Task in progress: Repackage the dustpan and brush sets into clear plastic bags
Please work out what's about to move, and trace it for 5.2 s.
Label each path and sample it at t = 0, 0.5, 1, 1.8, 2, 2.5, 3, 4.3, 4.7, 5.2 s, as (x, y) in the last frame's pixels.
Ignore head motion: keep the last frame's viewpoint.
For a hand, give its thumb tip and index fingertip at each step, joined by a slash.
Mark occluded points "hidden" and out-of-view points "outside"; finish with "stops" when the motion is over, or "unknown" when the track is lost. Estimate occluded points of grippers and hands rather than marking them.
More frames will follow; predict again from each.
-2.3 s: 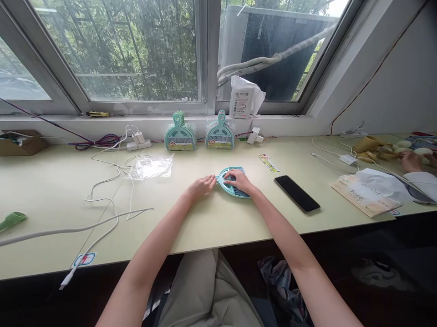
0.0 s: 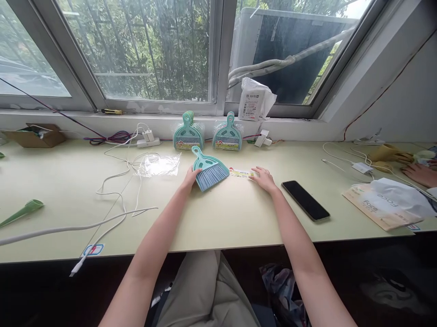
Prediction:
teal dustpan and brush set: (208, 170) (208, 169) (213, 174) (222, 176) (223, 175) (223, 174) (215, 167) (229, 167) (222, 175) (222, 176)
colorful paper label: (242, 173) (245, 174) (233, 179) (227, 187) (226, 186) (225, 185) (219, 173) (234, 170) (228, 175) (228, 176)
clear plastic bag: (159, 165) (159, 165) (159, 165) (159, 165) (159, 165) (159, 165) (159, 165) (188, 167) stops
left hand: (202, 168)/(200, 166) (203, 168)/(201, 164) (209, 171)/(209, 169) (219, 177)/(218, 173) (220, 180)/(219, 172) (220, 182)/(218, 172) (213, 173)/(209, 166) (187, 171)/(194, 171) (195, 177)/(203, 176) (192, 176)/(199, 170)
right hand: (250, 176)/(250, 171) (261, 172)/(258, 168) (241, 170)/(238, 167) (237, 177)/(235, 176) (239, 177)/(236, 176) (239, 176)/(237, 176) (228, 174)/(226, 172) (235, 175)/(236, 172) (231, 179)/(230, 176) (231, 180)/(230, 176)

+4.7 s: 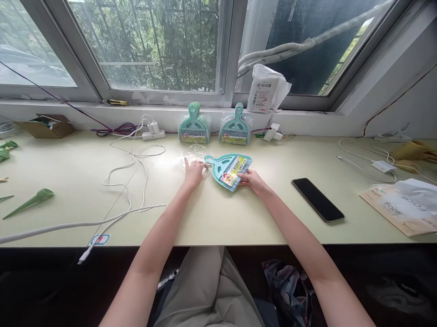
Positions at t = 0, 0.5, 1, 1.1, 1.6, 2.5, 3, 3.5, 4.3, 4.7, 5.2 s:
teal dustpan and brush set: (228, 170) (228, 171) (226, 171) (226, 171) (237, 156) (234, 156) (235, 154) (235, 154) (242, 156) (239, 151) (248, 149)
colorful paper label: (235, 171) (235, 172) (232, 173) (232, 173) (242, 163) (240, 162) (240, 163) (241, 163) (244, 169) (243, 165) (250, 159)
clear plastic bag: (192, 160) (190, 160) (197, 152) (202, 152) (205, 141) (218, 146) (221, 143) (228, 144) (240, 148) (239, 145) (248, 148)
left hand: (200, 172)/(209, 170) (197, 170)/(205, 165) (206, 168)/(216, 158) (208, 168)/(219, 159) (202, 154)/(184, 150) (225, 163)/(229, 162) (229, 166)/(227, 157) (233, 168)/(226, 156) (236, 173)/(224, 154) (233, 171)/(220, 153) (241, 175)/(236, 163)
right hand: (237, 175)/(236, 171) (238, 175)/(236, 172) (235, 176)/(233, 172) (235, 176)/(233, 172) (243, 168)/(243, 165) (241, 168)/(241, 165) (241, 168)/(241, 164) (241, 167)/(241, 164) (251, 161)/(249, 160) (250, 164)/(247, 161) (253, 162)/(254, 157)

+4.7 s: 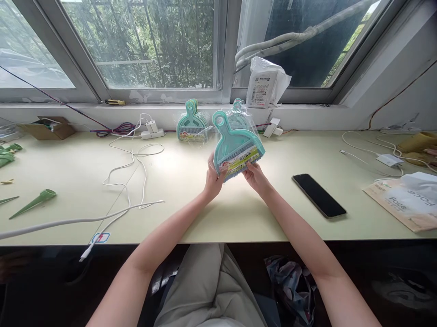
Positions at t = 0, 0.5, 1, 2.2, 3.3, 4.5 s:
teal dustpan and brush set: (236, 148) (246, 146) (240, 149) (234, 150) (227, 155) (228, 159)
colorful paper label: (240, 162) (248, 156) (242, 159) (237, 160) (231, 164) (230, 168)
clear plastic bag: (234, 142) (245, 144) (240, 148) (234, 150) (225, 158) (227, 159)
left hand: (230, 168)/(217, 150) (239, 172)/(234, 160) (227, 162)/(227, 158) (224, 165)/(220, 157) (219, 167)/(214, 155) (219, 169)/(220, 161)

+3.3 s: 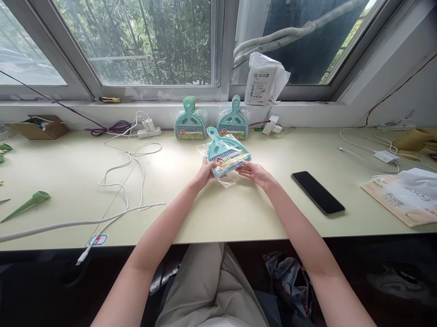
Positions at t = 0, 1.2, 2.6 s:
left hand: (218, 166)/(213, 153) (219, 168)/(219, 160) (208, 164)/(209, 159)
right hand: (242, 162)/(240, 163) (246, 161)/(247, 155) (237, 167)/(238, 163)

